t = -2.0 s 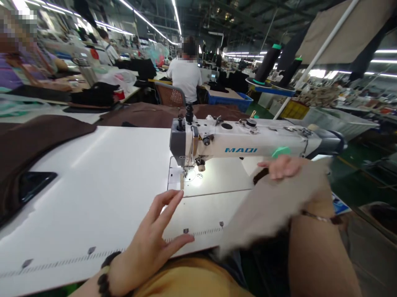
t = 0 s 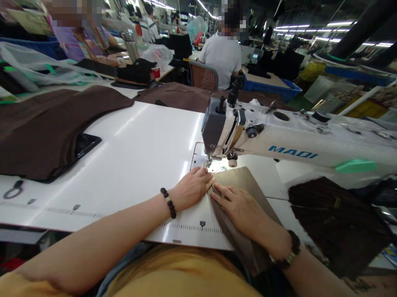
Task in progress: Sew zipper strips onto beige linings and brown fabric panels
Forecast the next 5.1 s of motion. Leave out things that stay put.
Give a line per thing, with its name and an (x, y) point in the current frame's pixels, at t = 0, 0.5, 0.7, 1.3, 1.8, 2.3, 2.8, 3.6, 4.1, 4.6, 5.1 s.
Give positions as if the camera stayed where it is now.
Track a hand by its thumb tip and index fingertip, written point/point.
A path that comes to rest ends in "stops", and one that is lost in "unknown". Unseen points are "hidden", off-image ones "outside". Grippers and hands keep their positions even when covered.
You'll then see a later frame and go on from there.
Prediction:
beige lining piece: (248, 213) (234, 210) (231, 203) (227, 204) (228, 204) (228, 205) (230, 200) (228, 197) (229, 197) (232, 199) (231, 202)
dark brown zipper strip: hidden hidden hidden hidden hidden hidden hidden hidden (325, 202) (313, 203) (211, 204)
left hand: (211, 187)/(215, 182) (209, 180)/(209, 172) (207, 172)/(208, 163) (209, 244)/(215, 229) (216, 260)/(210, 256) (206, 245)/(215, 242) (203, 212)/(211, 201) (210, 229)/(214, 205) (210, 229)/(214, 205) (211, 228)/(212, 204) (209, 229)/(212, 207)
right hand: (223, 205)/(211, 195) (215, 193)/(208, 178) (211, 182)/(209, 168) (213, 184)/(208, 170) (211, 188)/(207, 172) (211, 197)/(203, 183) (205, 259)/(199, 236) (334, 208)/(325, 201) (322, 203)/(315, 202) (319, 213)/(301, 202) (218, 195)/(208, 190)

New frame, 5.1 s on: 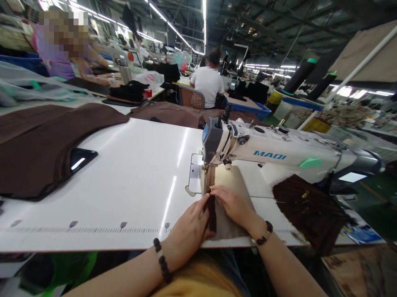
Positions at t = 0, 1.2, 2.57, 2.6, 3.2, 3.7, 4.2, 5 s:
beige lining piece: (230, 202) (232, 217) (230, 218) (230, 218) (233, 218) (233, 211) (232, 207) (232, 207)
dark brown zipper strip: (212, 206) (212, 219) (211, 226) (211, 226) (213, 224) (214, 215) (214, 210) (214, 209)
left hand: (211, 230)/(213, 209) (214, 256)/(210, 235) (212, 253)/(208, 248) (212, 252)/(207, 249) (206, 197)/(208, 188) (207, 192)/(209, 180) (206, 196)/(208, 183) (217, 247)/(219, 248)
right hand: (217, 197)/(208, 194) (216, 207)/(218, 213) (211, 201)/(203, 189) (211, 201)/(203, 189) (213, 202)/(204, 190) (213, 193)/(206, 181) stops

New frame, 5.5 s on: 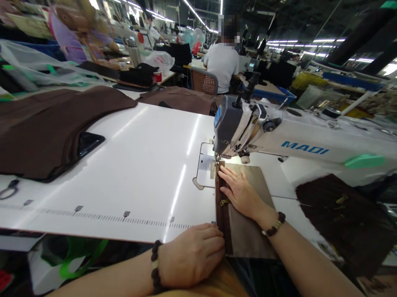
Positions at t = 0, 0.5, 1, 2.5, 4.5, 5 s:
beige lining piece: (246, 208) (245, 208) (246, 206) (245, 208) (234, 173) (234, 173)
dark brown zipper strip: (224, 207) (223, 208) (224, 206) (222, 206) (215, 181) (215, 181)
brown fabric panel with slit: (53, 125) (53, 125) (53, 125) (53, 125) (16, 124) (9, 118)
left hand: (226, 257)/(227, 257) (223, 258)/(225, 260) (225, 262)/(225, 260) (227, 259)/(224, 262) (56, 142)/(47, 137) (17, 117)/(5, 114)

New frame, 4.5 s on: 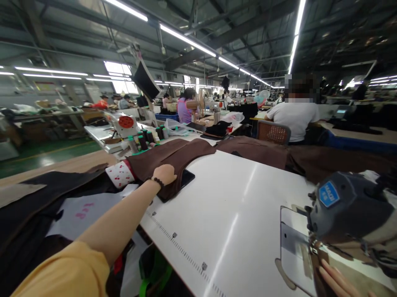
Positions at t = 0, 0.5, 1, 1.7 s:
brown fabric panel with slit: (166, 161) (166, 158) (170, 167) (247, 270)
left hand: (176, 174)/(173, 170) (169, 158)/(166, 156) (202, 162)/(204, 164) outside

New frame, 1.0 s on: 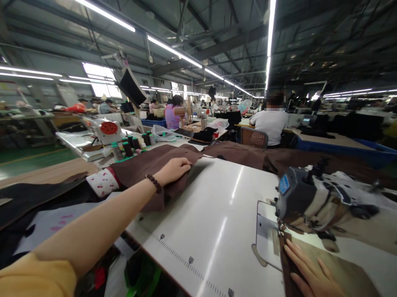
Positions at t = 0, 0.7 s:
brown fabric panel with slit: (158, 172) (228, 251)
left hand: (189, 166)/(191, 167) outside

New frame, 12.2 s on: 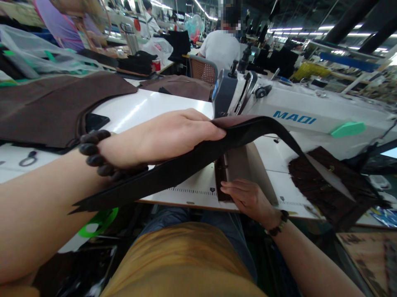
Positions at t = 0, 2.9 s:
beige lining piece: (245, 169) (256, 162)
dark brown zipper strip: (222, 173) (219, 166)
brown fabric panel with slit: (230, 134) (217, 197)
left hand: (219, 127)/(215, 142) (217, 213)/(225, 196)

